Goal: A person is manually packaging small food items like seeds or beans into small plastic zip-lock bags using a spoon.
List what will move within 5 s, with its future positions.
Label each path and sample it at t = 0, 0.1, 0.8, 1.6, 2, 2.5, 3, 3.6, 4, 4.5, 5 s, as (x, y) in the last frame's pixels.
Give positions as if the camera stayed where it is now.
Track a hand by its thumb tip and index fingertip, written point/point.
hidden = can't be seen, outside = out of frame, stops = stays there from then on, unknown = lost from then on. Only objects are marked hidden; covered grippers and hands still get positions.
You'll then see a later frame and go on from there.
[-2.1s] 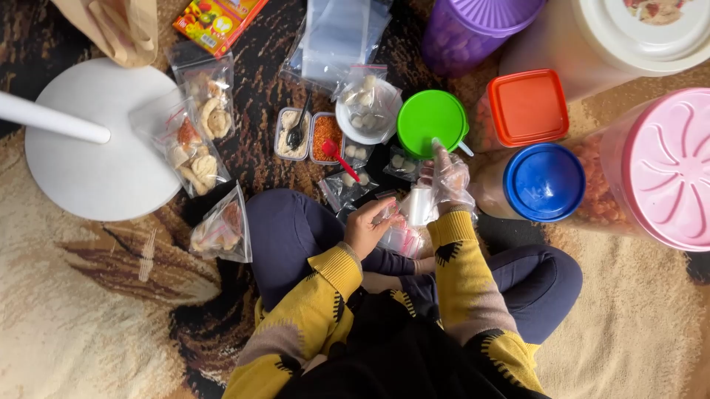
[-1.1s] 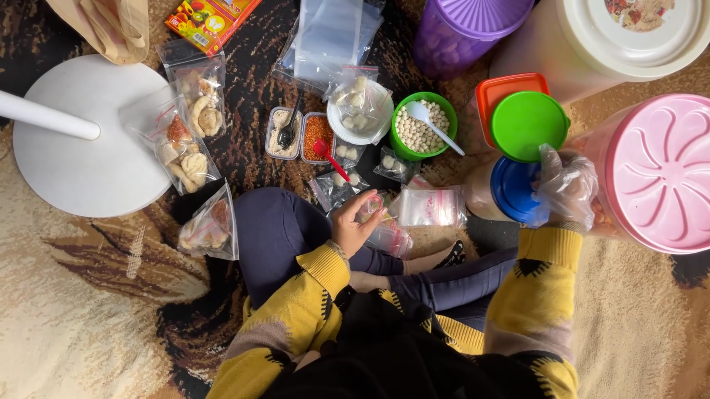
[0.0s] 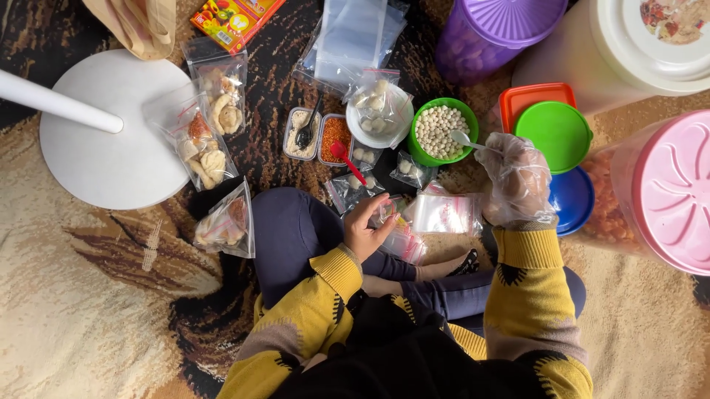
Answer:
white plastic spoon: (470, 143) (473, 141) (469, 146) (480, 146) (497, 138) (520, 120) (526, 92) (526, 59) (527, 27) (494, 86) (476, 135)
small zip-lock bag: (383, 214) (384, 213) (382, 206) (406, 155) (416, 134) (436, 131) (441, 128) (446, 129) (443, 128) (439, 119) (417, 135)
left hand: (398, 214)/(388, 195) (397, 214)/(388, 195) (398, 208)/(387, 188) (423, 154)/(418, 130) (424, 142)/(427, 113) (438, 144)/(445, 116) (440, 140)/(446, 108) (451, 141)/(455, 112) (458, 136)/(454, 108) (451, 129)/(455, 98) (429, 146)/(429, 115)
right hand: (479, 153)/(481, 151) (473, 147)/(476, 142) (485, 150)/(480, 154) (490, 161)/(487, 162) (495, 162)/(491, 161) (513, 147)/(504, 148) (516, 126)/(509, 136) (498, 98)/(495, 104) (507, 84)/(503, 89) (495, 131)/(488, 129) (491, 155)/(485, 156)

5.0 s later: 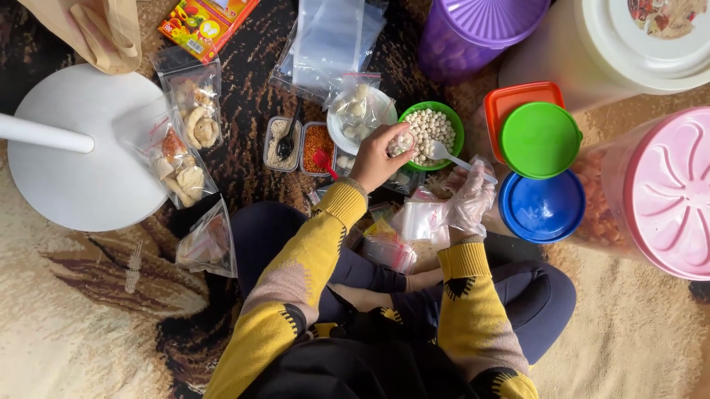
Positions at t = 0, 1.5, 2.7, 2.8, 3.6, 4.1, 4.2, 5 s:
white plastic spoon: (453, 158) (464, 146) (487, 164) (486, 163) (441, 155) stops
small zip-lock bag: (401, 143) (418, 144) (434, 138) (430, 132) (399, 144) (401, 199) (402, 204) (413, 253)
left hand: (413, 153)/(412, 122) (422, 151)/(433, 125) (428, 134)/(439, 134) (426, 129)/(437, 122) (389, 136)/(384, 129) (395, 189)/(391, 183) (399, 194)/(396, 188) (429, 267)/(420, 258)
right hand: (479, 161)/(472, 161) (498, 142)/(489, 151) (512, 184)/(507, 179) (512, 180)/(505, 176) (440, 156)/(452, 140) (404, 214)/(408, 199) (407, 216)/(408, 206) (425, 252)/(432, 253)

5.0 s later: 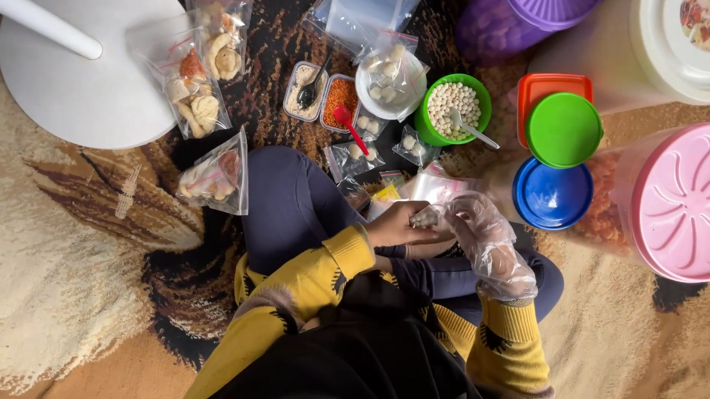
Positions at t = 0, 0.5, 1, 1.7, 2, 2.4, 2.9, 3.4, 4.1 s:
small zip-lock bag: (427, 217) (406, 202) (343, 172) (349, 176) (363, 173) (382, 174) (436, 190) (445, 205) (444, 204)
left hand: (439, 235)/(431, 224) (411, 207)/(419, 195) (348, 173)/(350, 170) (338, 168)/(354, 160) (348, 161)/(370, 155) (371, 162)/(390, 158) (434, 195)/(436, 190) (444, 211)/(446, 202) (443, 213)/(445, 200)
right hand: (442, 215)/(449, 217) (449, 187)/(457, 173) (376, 147)/(375, 135) (372, 145)/(377, 139) (431, 144)/(440, 138) (453, 130)/(465, 117) (459, 194)/(464, 192) (463, 198)/(467, 202) (450, 207)/(456, 203)

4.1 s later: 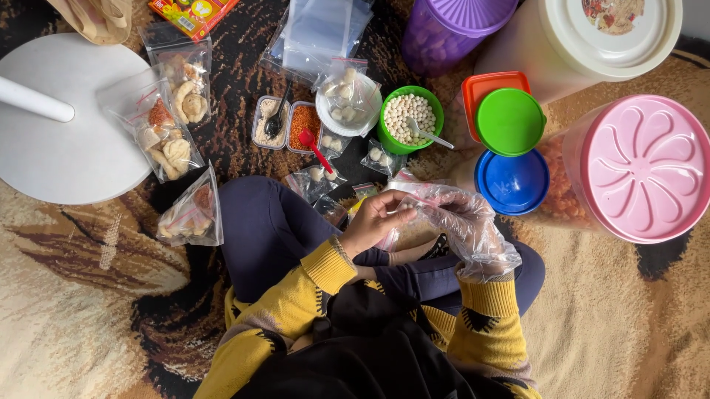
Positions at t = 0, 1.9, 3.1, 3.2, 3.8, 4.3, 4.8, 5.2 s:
round green lid: (510, 121) (509, 119) (501, 101) (469, 92) (416, 115) stops
small zip-lock bag: (413, 205) (375, 204) (363, 207) (365, 206) (360, 205) (349, 213) (323, 240) (305, 221)
left hand: (415, 214)/(415, 201) (377, 200)/(379, 199) (360, 202)/(360, 203) (359, 202)/(359, 200) (360, 199)/(359, 198) (350, 210)/(353, 207) (229, 210)/(219, 220) (233, 211)/(232, 220)
right hand: (416, 206)/(422, 202) (477, 156)/(497, 134) (500, 125)/(504, 122) (479, 126)/(480, 130) (399, 152)/(407, 139) (359, 216)/(357, 203) (335, 226)/(321, 207) (312, 209)/(298, 208)

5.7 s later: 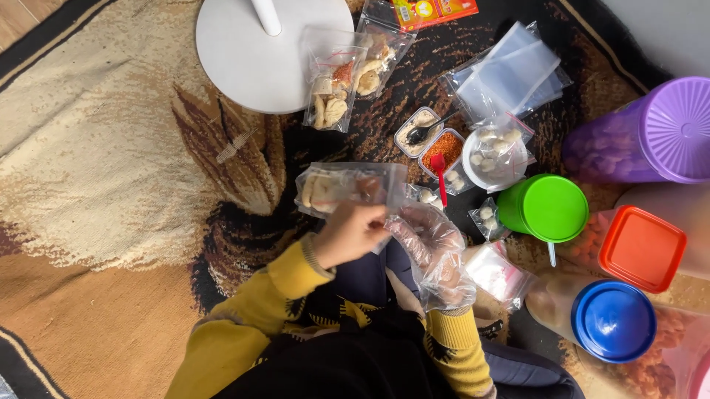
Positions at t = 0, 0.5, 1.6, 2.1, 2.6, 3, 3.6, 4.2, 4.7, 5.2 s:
small zip-lock bag: (399, 222) (424, 237) (440, 257) (432, 247) (424, 230) (405, 239) (399, 248) (406, 238) (426, 242) hidden
large zip-lock bag of snacks: (347, 190) (361, 201) (362, 203) (372, 203) (376, 208) (380, 225) (379, 232) (375, 231) (395, 238) (407, 245)
left hand: (390, 228)/(385, 227) (415, 256)/(400, 253) (395, 245)/(386, 252) (409, 250)/(402, 257) (420, 259)/(415, 265) (429, 278)/(425, 281) (377, 254)/(392, 212) (399, 250)/(409, 221) (424, 253)/(430, 216) (440, 252)/(441, 229)
right hand: (390, 222)/(400, 211) (413, 232)/(410, 238) (457, 263)/(461, 257) (438, 249)/(439, 248) (428, 244)/(441, 234) (433, 250)/(435, 244) (438, 227)/(441, 221) (448, 241)/(453, 235) (447, 227)/(455, 216) (450, 233)/(459, 219)

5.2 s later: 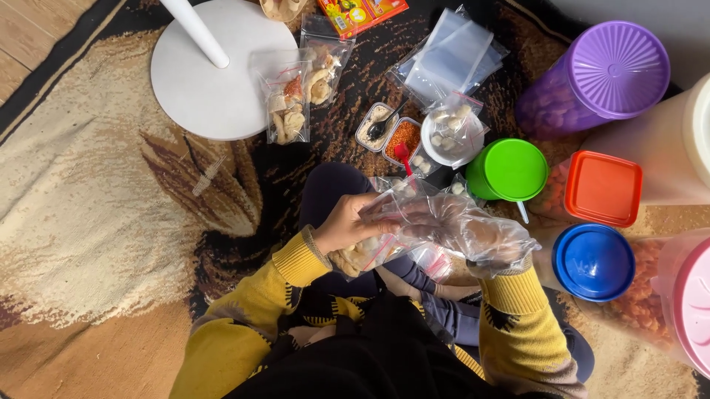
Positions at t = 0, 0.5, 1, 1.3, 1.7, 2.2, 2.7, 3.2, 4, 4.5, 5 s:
small zip-lock bag: hidden hidden hidden (406, 241) (409, 240) hidden hidden hidden (411, 267) (411, 265) (404, 263)
large zip-lock bag of snacks: (373, 229) (375, 239) (381, 245) (386, 247) (387, 246) (382, 248) (382, 261) (384, 267) (394, 275) (392, 275) (388, 272)
left hand: (405, 230)/(403, 208) (402, 234)/(401, 216) (401, 235)/(399, 224) (388, 223)/(393, 228) (389, 229)/(391, 223) (404, 238)/(398, 234) (392, 244)/(387, 252) (394, 250)/(390, 256) (400, 249)/(405, 242) (392, 246)/(397, 238) (388, 244)/(393, 237)
right hand: (403, 208)/(411, 194) (408, 222)/(408, 204) (419, 218)/(418, 202) (438, 239)/(438, 225) (417, 231)/(418, 212) (408, 239)/(409, 216) (407, 249)/(409, 236) (407, 248)/(404, 240) (445, 251)/(447, 249) (430, 267)/(436, 256) (437, 263)/(440, 251)

